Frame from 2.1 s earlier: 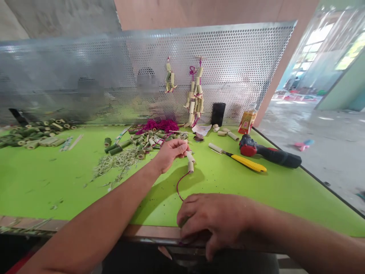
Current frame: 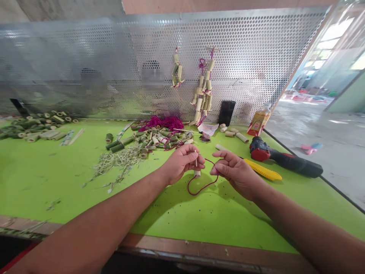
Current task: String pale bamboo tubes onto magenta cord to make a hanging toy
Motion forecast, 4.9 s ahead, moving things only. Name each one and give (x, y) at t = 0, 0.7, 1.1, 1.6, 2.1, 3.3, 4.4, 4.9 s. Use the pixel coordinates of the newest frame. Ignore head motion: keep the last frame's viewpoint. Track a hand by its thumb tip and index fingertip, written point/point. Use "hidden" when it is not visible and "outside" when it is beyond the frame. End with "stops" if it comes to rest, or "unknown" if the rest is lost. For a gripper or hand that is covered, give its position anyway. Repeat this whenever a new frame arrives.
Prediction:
magenta cord: (202, 189) (219, 174) (218, 178) (207, 188) (209, 179) (206, 210) (198, 184) (197, 184)
strung pale bamboo tubes: (197, 167) (192, 154) (192, 156) (194, 155) (197, 161) (196, 161) (193, 158) (192, 157)
thin bamboo sliver: (196, 160) (198, 174) (199, 175) (196, 168) hidden (191, 170) stops
left hand: (200, 154)/(197, 154) (211, 183)/(207, 183) (207, 182)/(208, 184) (206, 174)/(206, 173) (206, 173)/(201, 189) (196, 174)/(192, 180) (199, 175)/(200, 174) (201, 177)/(203, 176)
right hand: (215, 165)/(213, 157) (233, 156)/(232, 150) (227, 184)/(219, 162) (213, 189)/(213, 192) (208, 186)/(208, 191) (212, 193)/(211, 191) (207, 175)/(209, 179) (203, 172)/(203, 176)

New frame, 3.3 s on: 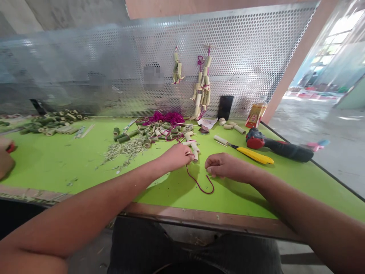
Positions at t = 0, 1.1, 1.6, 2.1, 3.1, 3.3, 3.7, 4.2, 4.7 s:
magenta cord: (201, 189) (195, 168) (195, 168) (195, 167) (198, 159) (198, 157) (204, 165) (210, 168) (213, 172)
left hand: (193, 158)/(190, 163) (196, 159)/(197, 160) (198, 161)/(199, 161) (196, 159)/(197, 160) (200, 160)/(199, 157) (200, 159)/(199, 158) (199, 158)/(199, 157) (197, 160)/(198, 160) (200, 162)/(201, 153)
right hand: (206, 173)/(207, 172) (203, 160)/(206, 164) (200, 158)/(200, 162) (200, 159)/(199, 165) (198, 164)/(198, 166) (199, 162)/(199, 167) (210, 169)/(210, 171) (223, 173)/(226, 176) (209, 165)/(211, 160)

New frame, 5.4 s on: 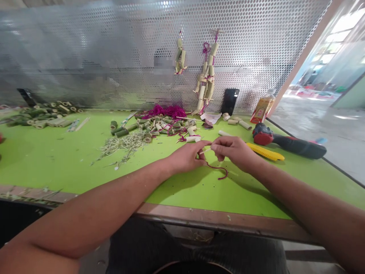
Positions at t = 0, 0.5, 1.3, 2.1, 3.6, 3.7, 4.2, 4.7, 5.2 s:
magenta cord: (220, 168) (218, 169) (216, 170) (216, 171) (214, 169) (215, 169) (222, 174) (230, 179) (233, 185)
thin bamboo sliver: (207, 148) (209, 150) (201, 158) (201, 163) (199, 153) stops
left hand: (205, 164)/(212, 146) (201, 162)/(211, 148) (201, 155)/(196, 157) (198, 159)/(198, 162) (202, 159)/(205, 153) stops
right hand: (211, 148)/(214, 154) (211, 154)/(215, 157) (207, 154)/(210, 161) (208, 160)/(208, 165) (225, 175)/(225, 179) (227, 176)/(227, 180) (241, 188)/(244, 191) (261, 199)/(267, 202) (209, 166)/(216, 167)

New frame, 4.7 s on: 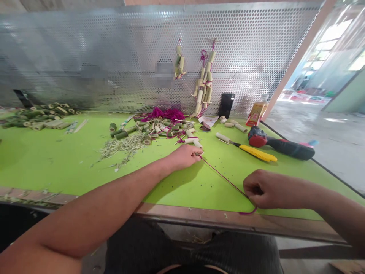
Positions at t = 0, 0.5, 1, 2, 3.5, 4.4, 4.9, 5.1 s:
magenta cord: (227, 180) (230, 185) (239, 199) (238, 197) (233, 185) (213, 194) (214, 194) (209, 182)
thin bamboo sliver: (197, 155) (197, 154) (196, 155) (196, 155) (190, 151) (198, 161) (203, 167) (202, 165)
left hand: (199, 159)/(203, 155) (199, 159)/(202, 156) (199, 159)/(203, 155) (198, 159)/(203, 156) (198, 152)/(202, 151) (206, 153)/(199, 169) (197, 163)/(192, 169) (194, 162)/(191, 165)
right hand: (256, 198)/(261, 200) (207, 167)/(213, 168) (204, 167)/(210, 174) (212, 175)/(217, 177) (214, 162)/(218, 167) (207, 165)/(209, 170) (212, 173)/(209, 172) (213, 168)/(210, 170)

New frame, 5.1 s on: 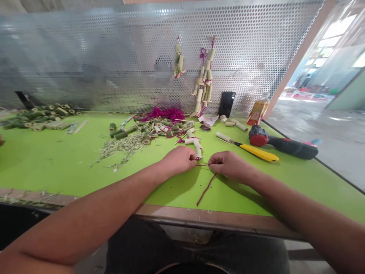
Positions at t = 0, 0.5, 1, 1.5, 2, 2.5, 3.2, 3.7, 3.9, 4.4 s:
magenta cord: (209, 183) (210, 180) (208, 175) stops
thin bamboo sliver: (202, 165) (210, 161) (206, 159) (204, 162) (205, 161) (205, 162) (205, 160) (211, 156) (211, 156) (207, 157)
left hand: (194, 162)/(191, 165) (197, 159)/(196, 161) (198, 159)/(198, 162) (199, 158)/(199, 160) (198, 159)/(200, 161) (200, 157)/(202, 155) (202, 156)/(206, 156) (203, 156)/(208, 156) (204, 156)/(208, 154) (203, 157)/(207, 150)
right hand: (213, 168)/(211, 170) (213, 163)/(209, 164) (211, 161)/(208, 162) (209, 163)/(208, 163) (208, 163)/(208, 160) (210, 163)/(207, 158) (211, 160)/(206, 162) (207, 159)/(205, 163) stops

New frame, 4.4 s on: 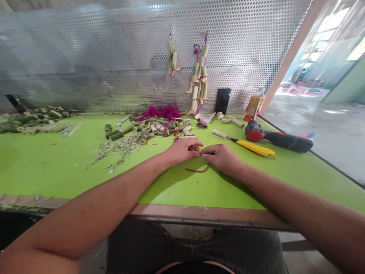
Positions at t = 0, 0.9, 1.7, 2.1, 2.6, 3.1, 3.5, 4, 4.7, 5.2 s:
thin bamboo sliver: (204, 154) (197, 156) (194, 157) (196, 155) (196, 155) (196, 155) (196, 156) (196, 158) (197, 158) (199, 157)
left hand: (199, 154)/(203, 147) (197, 148)/(199, 147) (196, 149)/(199, 148) (196, 147)/(197, 149) (197, 146)/(198, 149) (196, 146)/(197, 150) (196, 145)/(197, 149) (197, 142)/(196, 148) (197, 147)/(193, 151) (196, 149)/(192, 153)
right hand: (203, 156)/(199, 159) (202, 157)/(200, 161) (197, 160)/(187, 159) (200, 157)/(190, 155) (199, 158)/(190, 152) (199, 158)/(190, 155) (199, 159)/(189, 154) (200, 161)/(190, 157) (206, 164)/(200, 169) (213, 165)/(201, 164)

